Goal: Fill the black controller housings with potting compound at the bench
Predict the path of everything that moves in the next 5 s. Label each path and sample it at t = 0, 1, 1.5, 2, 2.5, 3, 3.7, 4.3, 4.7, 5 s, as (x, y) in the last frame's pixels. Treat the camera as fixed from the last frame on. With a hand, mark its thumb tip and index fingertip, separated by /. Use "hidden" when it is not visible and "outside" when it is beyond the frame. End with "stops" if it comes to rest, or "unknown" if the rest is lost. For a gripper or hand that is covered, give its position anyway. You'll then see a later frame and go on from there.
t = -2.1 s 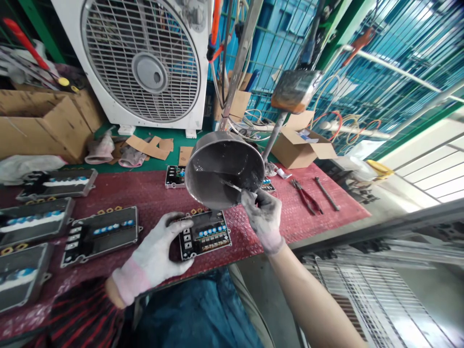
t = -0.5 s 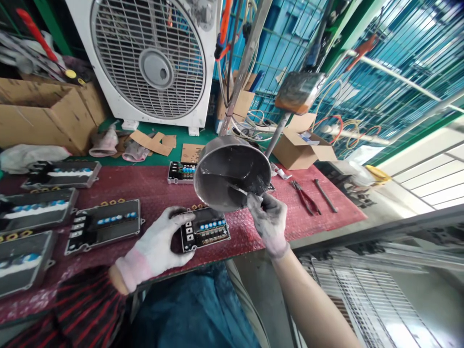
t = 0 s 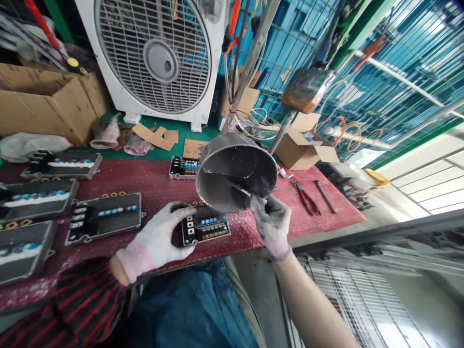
metal pot with stirring stick: (236, 173) (221, 174) (216, 176) (228, 178) (231, 180) (232, 180) (220, 175) (221, 174) (233, 175) (238, 176)
right hand: (250, 198)/(260, 213) (236, 200)/(247, 216) (232, 200)/(244, 216) (243, 203)/(253, 219) (246, 206)/(252, 220) (247, 206)/(255, 222) (237, 200)/(245, 216) (238, 200)/(248, 216) (248, 200)/(258, 217) (252, 201)/(260, 216)

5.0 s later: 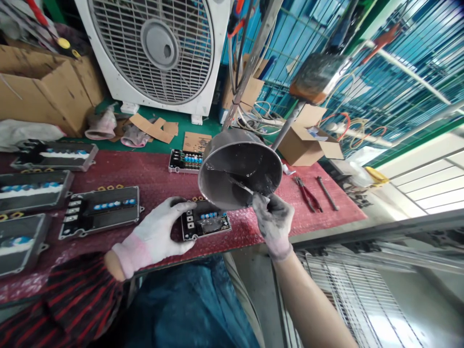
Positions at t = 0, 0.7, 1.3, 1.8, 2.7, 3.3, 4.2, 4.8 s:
metal pot with stirring stick: (240, 170) (245, 171) (225, 174) (231, 174) (246, 174) (229, 171) (231, 165) (211, 162)
right hand: (254, 196)/(263, 212) (257, 197)/(266, 213) (244, 201)/(254, 219) (248, 201)/(256, 218) (262, 201)/(268, 217) (248, 198)/(255, 215) (246, 189)/(256, 204) (232, 185)/(240, 203)

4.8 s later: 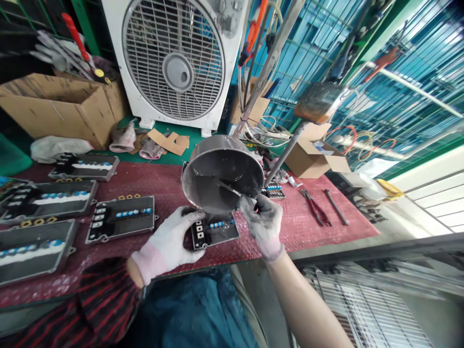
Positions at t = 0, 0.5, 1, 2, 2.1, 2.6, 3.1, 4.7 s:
metal pot with stirring stick: (223, 175) (223, 172) (226, 172) (201, 178) (200, 179) (203, 184) (208, 185) (236, 158)
small black controller housing: (215, 229) (214, 229) (214, 227) (191, 229) stops
large black controller housing: (122, 218) (122, 218) (122, 218) (122, 218) (122, 218) (123, 220) (132, 226) (146, 219)
left hand: (200, 247)/(205, 216) (199, 247)/(203, 215) (199, 246)/(199, 208) (125, 251)/(138, 196) (96, 251)/(117, 195) (89, 245)/(113, 196) (108, 251)/(118, 202) (190, 183)/(194, 158)
right hand: (243, 197)/(250, 214) (243, 196)/(250, 212) (244, 191)/(252, 206) (217, 189)/(230, 204) (216, 191)/(229, 205) (217, 195)/(232, 209) (221, 198)/(236, 210) (259, 168)/(262, 190)

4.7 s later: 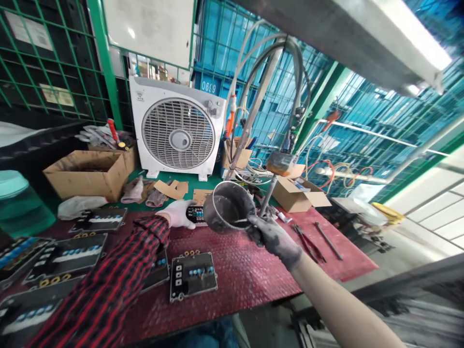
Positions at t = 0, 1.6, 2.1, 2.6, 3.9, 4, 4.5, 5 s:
metal pot with stirring stick: (229, 208) (263, 228) (260, 225) (251, 228) (237, 227) (237, 226) (233, 224) (232, 224)
small black controller housing: (194, 275) hidden (172, 228) stops
small black controller housing: (198, 214) (258, 273) (258, 273) (239, 277) (232, 278) stops
right hand: (248, 216)/(253, 234) (279, 240)/(284, 255) (275, 238)/(282, 254) (267, 245)/(272, 257) (257, 250)/(260, 263) (257, 249)/(260, 263) (253, 248)/(257, 261) (252, 248)/(254, 260)

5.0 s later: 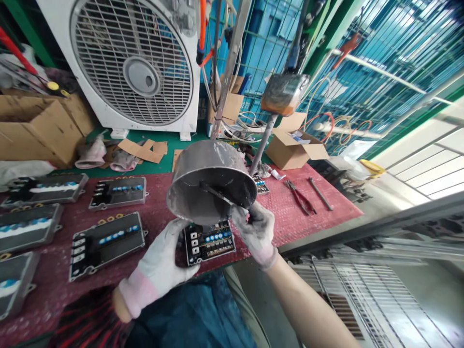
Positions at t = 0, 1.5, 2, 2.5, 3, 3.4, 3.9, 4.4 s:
metal pot with stirring stick: (212, 183) (216, 176) (215, 174) (224, 174) (230, 172) (234, 173) (236, 177) (235, 181)
left hand: (193, 257)/(193, 220) (193, 257)/(198, 229) stops
right hand: (236, 207)/(238, 220) (239, 201)/(242, 214) (239, 199)/(246, 216) (244, 200)/(250, 216) (250, 200)/(253, 214) (252, 201)/(254, 212) (253, 205)/(258, 219) (254, 207)/(259, 222)

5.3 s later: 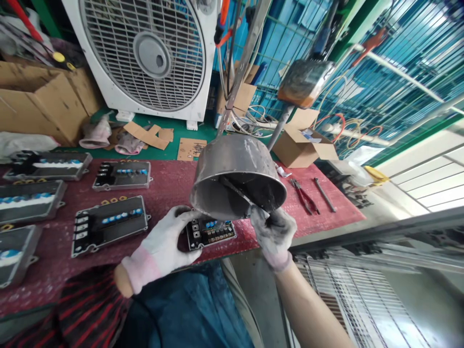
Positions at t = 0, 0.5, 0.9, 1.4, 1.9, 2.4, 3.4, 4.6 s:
metal pot with stirring stick: (238, 177) (226, 178) (231, 178) (245, 178) (252, 179) (249, 180) (241, 184) (255, 186)
right hand: (253, 208)/(255, 223) (245, 207)/(245, 220) (247, 208)/(248, 221) (257, 209)/(256, 215) (264, 208)/(263, 216) (263, 210)/(262, 221) (261, 216)/(259, 226) (270, 217)/(274, 225)

